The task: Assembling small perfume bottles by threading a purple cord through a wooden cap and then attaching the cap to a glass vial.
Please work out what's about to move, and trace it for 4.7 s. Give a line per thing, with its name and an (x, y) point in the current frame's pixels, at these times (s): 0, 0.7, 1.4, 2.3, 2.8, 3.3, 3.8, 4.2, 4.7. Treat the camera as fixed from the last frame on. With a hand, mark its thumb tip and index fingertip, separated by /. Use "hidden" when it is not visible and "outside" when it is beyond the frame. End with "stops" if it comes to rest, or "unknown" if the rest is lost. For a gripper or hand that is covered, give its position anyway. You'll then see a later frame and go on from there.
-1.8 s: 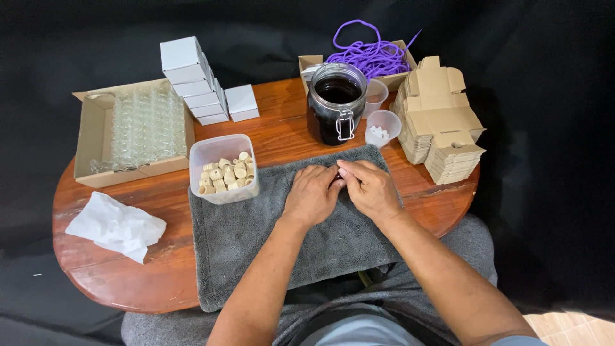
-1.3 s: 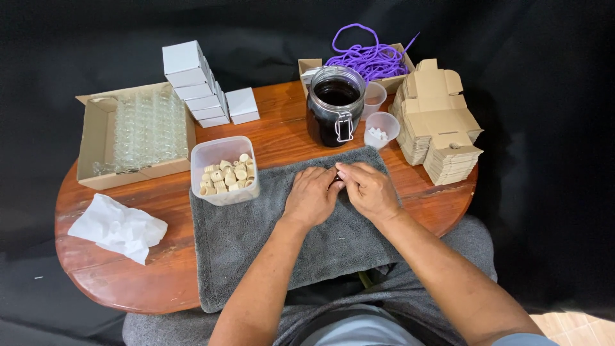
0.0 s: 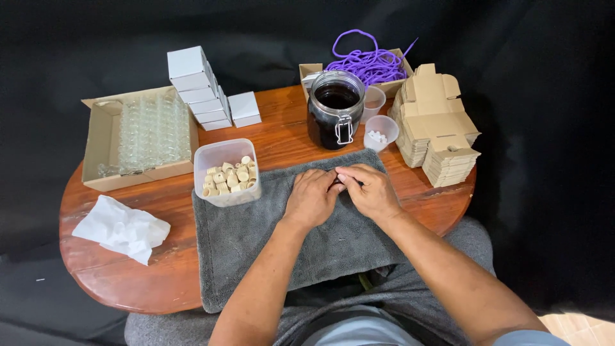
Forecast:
small glass vial of amber perfume: (336, 180) (341, 180) (346, 179) (348, 178) (348, 179) (345, 174) (341, 174) (344, 171) (342, 168)
wooden cap: hidden hidden hidden hidden hidden (277, 142) (311, 137) (296, 194) (292, 182)
left hand: (341, 188)/(336, 174) (341, 190)/(335, 168) (243, 179)/(248, 172) (242, 171)/(249, 170) (245, 168)/(249, 165) (278, 150)/(277, 130) (309, 137)/(312, 130) (294, 197)/(298, 187) (291, 185)/(293, 176)
right hand: (342, 175)/(336, 169) (345, 178)/(341, 168) (340, 179)/(343, 167) (340, 178)/(344, 166) (340, 178)/(344, 166) (341, 175)/(345, 162) (345, 175)/(346, 162) (338, 179)/(343, 162) (335, 174)/(341, 159)

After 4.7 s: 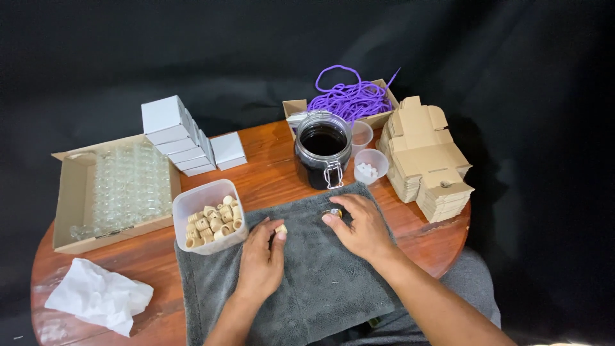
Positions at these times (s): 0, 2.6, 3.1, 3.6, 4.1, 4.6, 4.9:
wooden cap: (281, 230) (283, 171) (300, 175) (309, 182) (316, 182) (321, 183) (325, 185)
purple cord: hidden hidden (374, 204) (343, 268) (350, 259) stops
left hand: (280, 234)/(282, 222) (284, 179)/(283, 164) (297, 182)/(298, 165) (312, 193)/(308, 172) (318, 192)/(316, 172) (325, 194)/(324, 172) (330, 195)/(328, 174)

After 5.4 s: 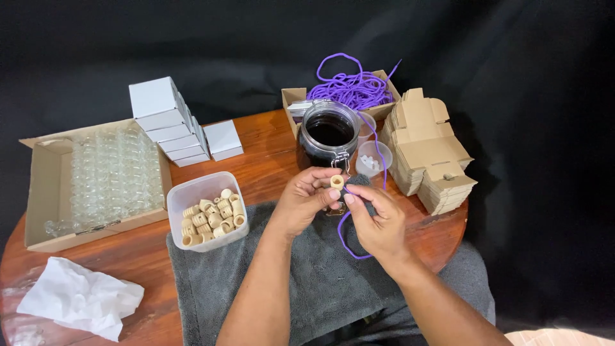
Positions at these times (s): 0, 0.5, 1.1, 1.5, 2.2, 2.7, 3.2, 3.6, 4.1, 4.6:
wooden cap: (337, 182) (340, 183) (339, 184) (338, 182) (333, 176) (332, 174) (333, 175) (334, 180) (324, 174) (318, 171)
purple cord: (357, 257) (356, 257) (356, 258) (358, 258) (359, 258) (359, 257) (358, 257) (358, 258) (371, 253) (402, 244)
left hand: (342, 192)/(341, 169) (344, 195)/(342, 173) (346, 196)/(344, 174) (344, 193)/(342, 171) (337, 185)/(334, 165) (335, 184)/(331, 165) (338, 184)/(334, 163) (339, 185)/(339, 167) (321, 176)/(325, 161) (316, 177)/(320, 162)
right hand: (347, 195)/(346, 186) (349, 193)/(346, 183) (346, 193)/(346, 189) (344, 188)/(343, 187) (343, 177)/(339, 176) (343, 176)/(339, 175) (339, 181)/(339, 166) (340, 188)/(336, 172) (380, 195)/(382, 180) (419, 228)/(418, 220)

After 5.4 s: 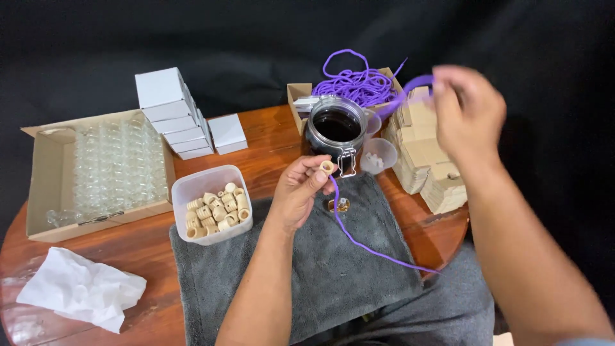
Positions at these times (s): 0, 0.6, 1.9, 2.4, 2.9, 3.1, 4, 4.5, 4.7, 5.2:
wooden cap: (327, 167) (326, 165) (338, 172) (336, 170) (336, 168) (335, 171) (340, 170) (342, 175) stops
purple cord: (389, 259) (385, 255) (355, 237) (345, 206) (356, 236) (360, 238) (360, 237) stops
left hand: (325, 174)/(328, 159) (328, 172)/(328, 154) (341, 182)/(338, 162) (340, 181)/(337, 162) (343, 181)/(336, 153) (345, 180)/(339, 158) (347, 183)/(338, 154) (350, 189)/(344, 164) (350, 190)/(342, 163) (352, 192)/(344, 171)
right hand: (439, 85)/(434, 81) (396, 104)/(391, 98) (349, 178)/(349, 175) (348, 173)/(346, 171) (360, 169)/(357, 168) (372, 170)/(371, 167) (356, 175)/(354, 171) (354, 182)/(347, 174) (353, 183)/(353, 174) (356, 182)/(353, 180)

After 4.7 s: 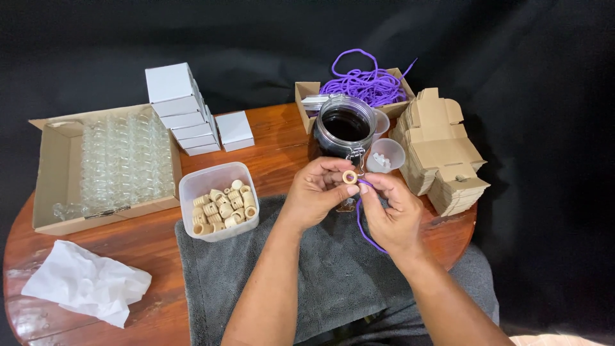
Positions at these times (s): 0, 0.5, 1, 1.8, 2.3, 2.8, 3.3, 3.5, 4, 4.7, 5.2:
wooden cap: (350, 177) (351, 179) (353, 182) (360, 186) (356, 183) (356, 190) (362, 202) (368, 213) (366, 244) (356, 237) (343, 229)
purple cord: (367, 238) (367, 236) (370, 240) (376, 241) (375, 240) (372, 241) (361, 243) (367, 257) (379, 259) (342, 242) (371, 243)
left hand: (358, 192)/(350, 165) (359, 193)/(352, 173) (360, 199)/(354, 176) (353, 184)/(356, 179) (346, 174)/(352, 178) (350, 174)/(358, 176) (364, 204)/(356, 181) (372, 214)/(373, 196) (359, 240)/(359, 217) (362, 246)/(357, 229) (345, 235)/(344, 220)
right hand: (362, 184)/(362, 176) (364, 184)/(362, 182) (362, 187)/(362, 180) (366, 191)/(364, 186) (360, 189)/(360, 185) (356, 193)/(362, 185) (363, 207)/(366, 195) (365, 221)/(371, 207) (376, 241)/(368, 226) (366, 232)/(360, 233) (375, 222)/(368, 222)

